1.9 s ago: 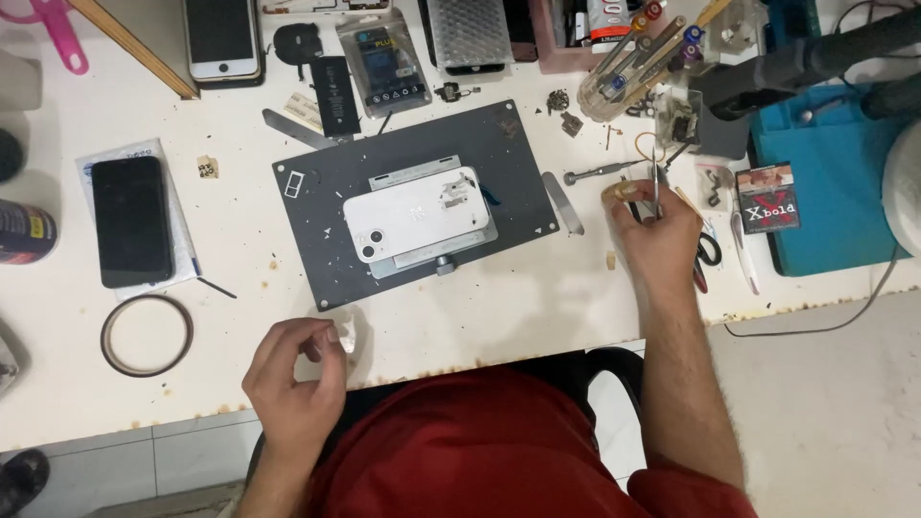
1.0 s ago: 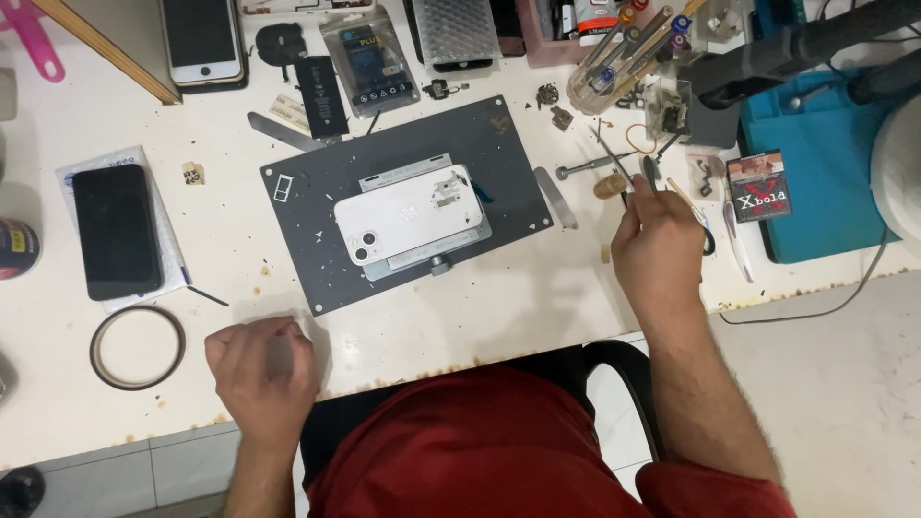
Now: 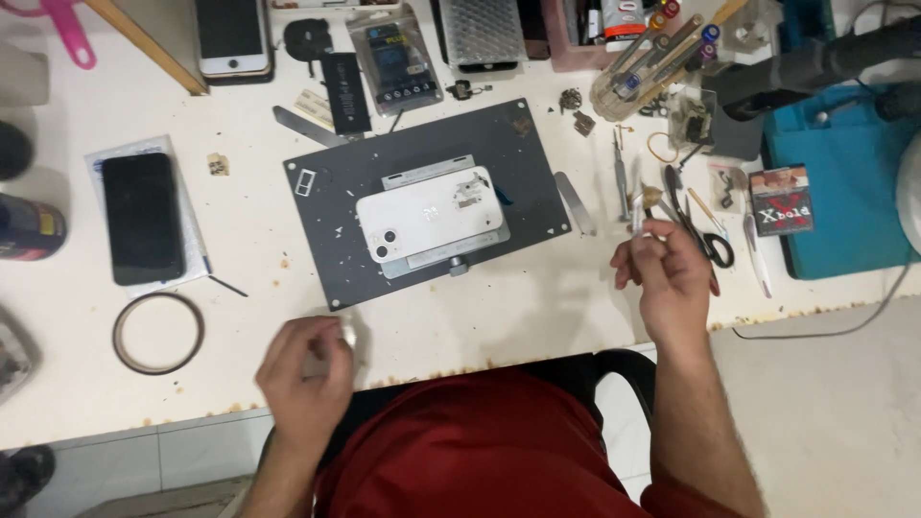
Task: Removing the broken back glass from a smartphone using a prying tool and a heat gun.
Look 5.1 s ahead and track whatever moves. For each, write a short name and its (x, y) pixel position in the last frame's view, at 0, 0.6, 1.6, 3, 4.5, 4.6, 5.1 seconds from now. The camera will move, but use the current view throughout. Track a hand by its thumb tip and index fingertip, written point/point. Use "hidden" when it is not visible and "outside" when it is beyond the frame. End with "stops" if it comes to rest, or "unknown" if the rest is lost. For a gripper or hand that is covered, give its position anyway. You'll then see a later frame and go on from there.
metal blade prying tool: (639, 209) (511, 204) (486, 213) (479, 213) (474, 217) stops
left hand: (328, 333)/(338, 326) (420, 271)/(439, 268) (437, 249)/(460, 261) (452, 249)/(472, 265) stops
right hand: (639, 239)/(638, 232) (489, 236)/(507, 250) (514, 225)/(509, 212) (524, 224)/(502, 217) (517, 234)/(495, 224) stops

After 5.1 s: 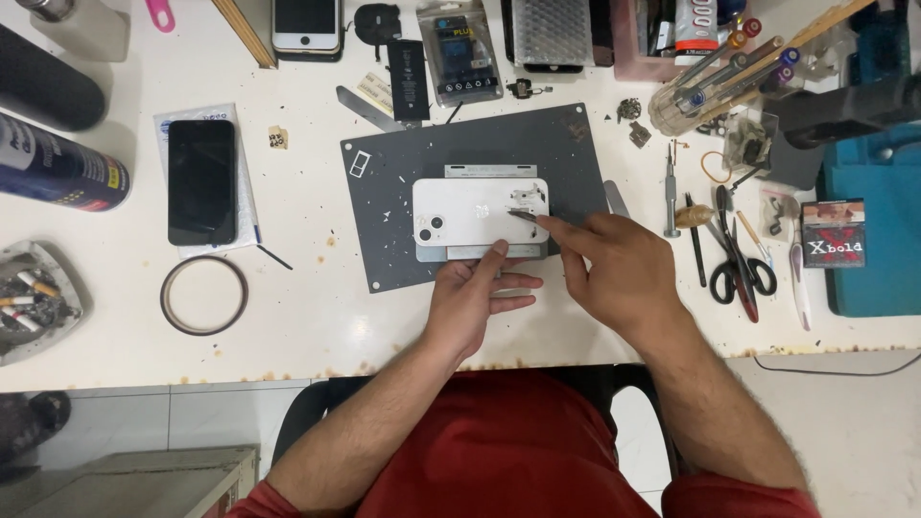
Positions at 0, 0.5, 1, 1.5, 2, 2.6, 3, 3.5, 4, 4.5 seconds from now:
right hand: (568, 238)/(548, 225) (569, 237)/(551, 224) (569, 235)/(549, 220) (575, 236)/(554, 219) (567, 240)/(546, 224) (569, 244)/(546, 229) (564, 245)/(542, 229) (563, 238)/(563, 232) (562, 234)/(562, 226) (564, 235)/(565, 233)

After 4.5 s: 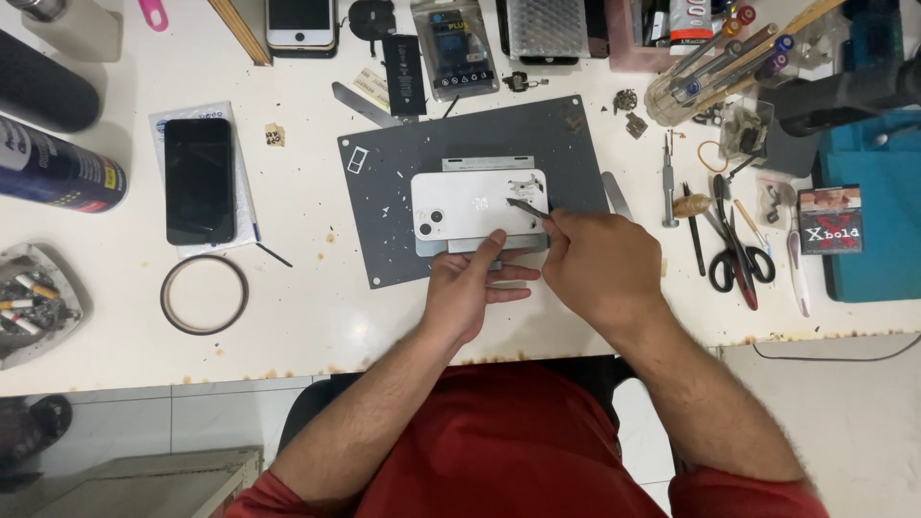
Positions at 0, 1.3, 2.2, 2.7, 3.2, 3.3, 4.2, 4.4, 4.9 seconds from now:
metal blade prying tool: (531, 210) (523, 207) (525, 207) (525, 207) (526, 203) (527, 205) (529, 206) (525, 205) (563, 158)
left hand: (505, 233)/(521, 250) (433, 281)/(426, 294) (486, 238)/(491, 255) (487, 239)/(496, 253) (488, 235)/(499, 249) (488, 236)/(498, 251) (482, 238)/(490, 249) (482, 238)/(490, 249) (484, 235)/(489, 241)
right hand: (561, 227)/(562, 225) (558, 236)/(551, 223) (563, 250)/(548, 223) (562, 240)/(549, 227) (565, 240)/(551, 216) (567, 236)/(551, 215) (561, 238)/(549, 219) (559, 237)/(546, 218) (557, 167)/(562, 164)

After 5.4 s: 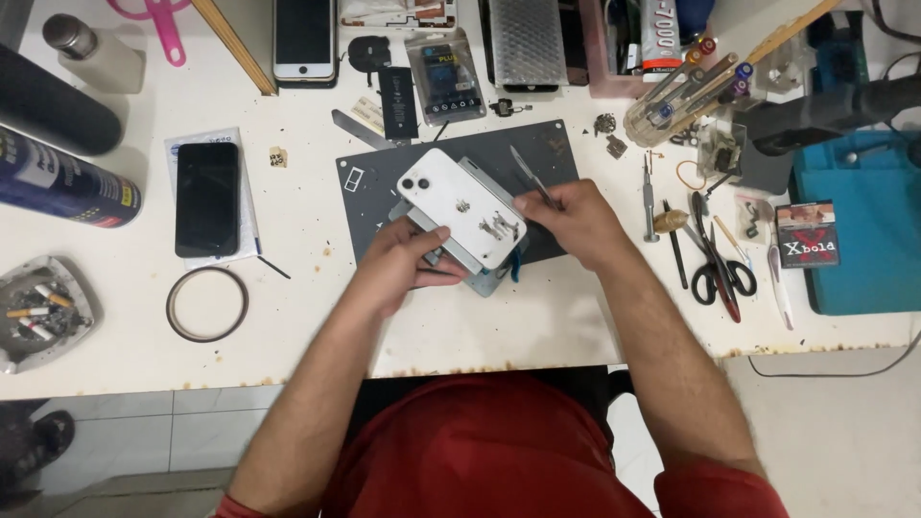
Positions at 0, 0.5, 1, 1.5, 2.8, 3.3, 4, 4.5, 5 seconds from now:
metal blade prying tool: (532, 176) (508, 229) (497, 235) (496, 237) (496, 237) (496, 238) (494, 237) (496, 235) (488, 232)
left hand: (450, 225)/(449, 228) (438, 223)/(437, 237) (437, 232)/(432, 226) stops
right hand: (517, 199)/(518, 207) (526, 235)/(518, 226) (522, 237)/(514, 231) (525, 249)/(514, 237) (522, 251)/(518, 241) (522, 258)/(515, 241) (518, 253)/(515, 242) (520, 248)/(513, 235) (513, 236)/(508, 230)

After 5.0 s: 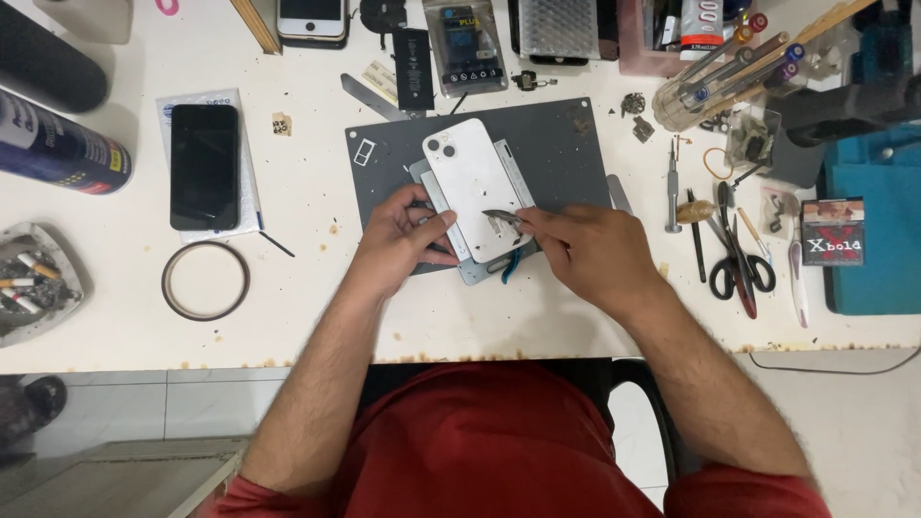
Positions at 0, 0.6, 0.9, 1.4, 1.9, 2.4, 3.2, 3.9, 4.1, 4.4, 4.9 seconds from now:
metal blade prying tool: (508, 217) (556, 198) (574, 205) (531, 206) (526, 211) (526, 209) (528, 211) (523, 212) stops
left hand: (452, 216)/(448, 204) (452, 204)/(445, 212) (480, 231)/(465, 226) (491, 239)/(483, 241) (500, 240)/(507, 251) stops
right hand: (535, 223)/(528, 216) (569, 212)/(568, 198) (590, 226)/(587, 212) (563, 237)/(553, 220) (559, 243)/(547, 226) (570, 239)/(552, 224) (564, 248)/(550, 227) (551, 262)/(544, 225) (555, 257)/(543, 223) stops

